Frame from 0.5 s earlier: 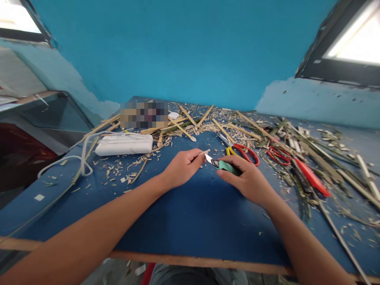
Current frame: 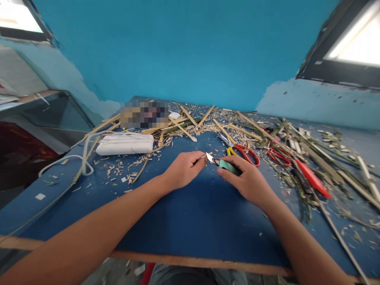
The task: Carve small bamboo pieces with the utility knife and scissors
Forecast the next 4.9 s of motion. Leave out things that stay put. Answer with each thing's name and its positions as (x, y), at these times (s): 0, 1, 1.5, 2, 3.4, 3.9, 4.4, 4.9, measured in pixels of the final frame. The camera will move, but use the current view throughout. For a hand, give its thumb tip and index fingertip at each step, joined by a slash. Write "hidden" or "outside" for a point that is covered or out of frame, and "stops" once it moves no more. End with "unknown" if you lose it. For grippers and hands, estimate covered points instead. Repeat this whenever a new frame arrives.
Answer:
right hand: (220, 170)/(219, 162) (216, 169)/(217, 164) (213, 169)/(217, 159) (212, 169)/(217, 158) (217, 170)/(218, 161) stops

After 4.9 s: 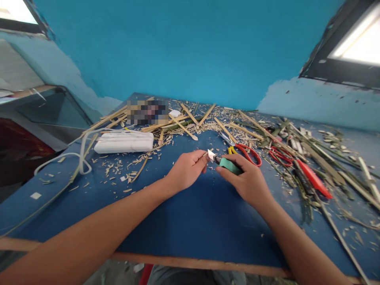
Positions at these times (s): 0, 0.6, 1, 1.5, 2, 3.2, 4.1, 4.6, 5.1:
small bamboo piece: (207, 154) (208, 155) (208, 156) (207, 154) hidden (212, 159) (213, 166) (211, 161) (211, 158)
left hand: (210, 155)/(206, 170) (207, 164)/(204, 170) (211, 158)/(205, 174) (207, 157)/(202, 168) (206, 162)/(204, 167) (215, 161)/(212, 174) (218, 172)/(212, 182) (213, 163)/(211, 174) (212, 160)/(209, 172)

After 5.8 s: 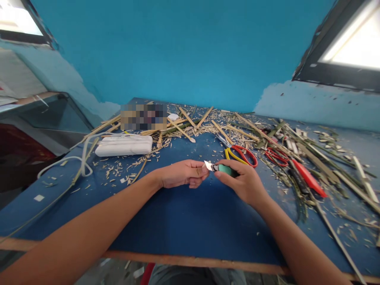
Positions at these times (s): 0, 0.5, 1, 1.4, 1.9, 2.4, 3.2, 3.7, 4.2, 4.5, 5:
green utility knife: (221, 169) (222, 165) (223, 164) (223, 164) (220, 165) (221, 164) (230, 156) (222, 164) (221, 160) (234, 155) (223, 166)
small bamboo piece: (206, 165) (207, 160) (207, 159) (207, 160) (205, 160) (206, 162) (201, 154) (207, 158) (204, 155) (207, 159) (208, 161)
left hand: (211, 170)/(204, 178) (213, 164)/(208, 174) (211, 161)/(208, 172) (212, 162)/(207, 173) (209, 162)/(206, 171) (211, 164)/(205, 176) (205, 154)/(204, 165) (210, 161)/(208, 172) (208, 156)/(206, 167) (212, 160)/(209, 172) (210, 164)/(207, 174)
right hand: (217, 174)/(215, 167) (215, 168)/(216, 162) (216, 167)/(217, 160) (216, 168)/(216, 161) (215, 170)/(214, 162) (215, 167)/(216, 160) (224, 159)/(227, 155) (216, 167)/(216, 161) (216, 163)/(217, 157) (229, 155)/(231, 151) (219, 171)/(216, 164)

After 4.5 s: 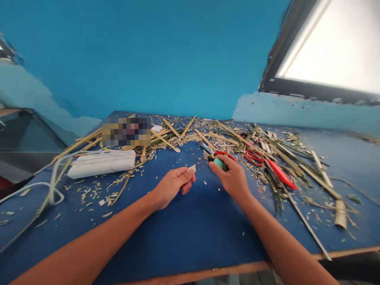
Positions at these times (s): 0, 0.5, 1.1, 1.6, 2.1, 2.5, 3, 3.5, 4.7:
green utility knife: (217, 162) (207, 174) (208, 175) (210, 175) (209, 175) (212, 168) (209, 174) stops
left hand: (196, 169)/(194, 182) (194, 174)/(192, 183) (197, 178)/(194, 177) (196, 174)/(196, 180) (198, 177)/(193, 187) (195, 171)/(194, 179) (197, 176)/(194, 185) (198, 175)/(193, 184) (196, 173)/(192, 183)
right hand: (212, 163)/(214, 158) (203, 179)/(201, 173) (204, 179)/(202, 174) (205, 179)/(203, 174) (203, 179)/(202, 174) (206, 172)/(205, 166) (203, 179)/(202, 174) (201, 178)/(200, 171) (202, 180)/(199, 170)

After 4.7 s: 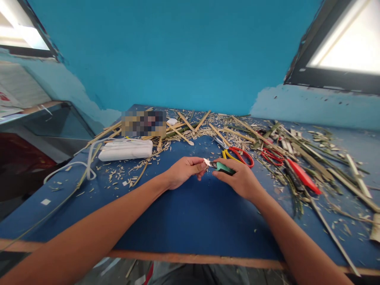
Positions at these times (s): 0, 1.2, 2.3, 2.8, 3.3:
green utility knife: (220, 166) (224, 160) (229, 158) stops
small bamboo piece: (206, 162) (205, 166) (195, 167) stops
white power bank: (126, 150) (126, 150) (127, 149) (126, 142) (126, 142)
white cable: (88, 166) (88, 166) (81, 174) (60, 166) (61, 166)
left hand: (209, 165)/(205, 174) (209, 167)/(207, 165) (126, 159)/(132, 145) (122, 142)/(128, 136) (123, 136)/(126, 132)
right hand: (214, 172)/(212, 163) (215, 164)/(219, 154) (221, 162)/(224, 152) stops

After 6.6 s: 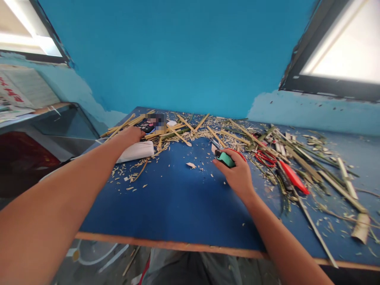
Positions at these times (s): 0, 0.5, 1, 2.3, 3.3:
green utility knife: (223, 158) (222, 158) (223, 159) (215, 163) (216, 165)
small bamboo piece: (191, 165) (191, 165) (191, 165) (199, 152) (202, 160)
right hand: (215, 160)/(220, 152) (215, 161)/(218, 153) (215, 161)/(218, 152) (209, 168)/(209, 160) (209, 169)/(209, 163)

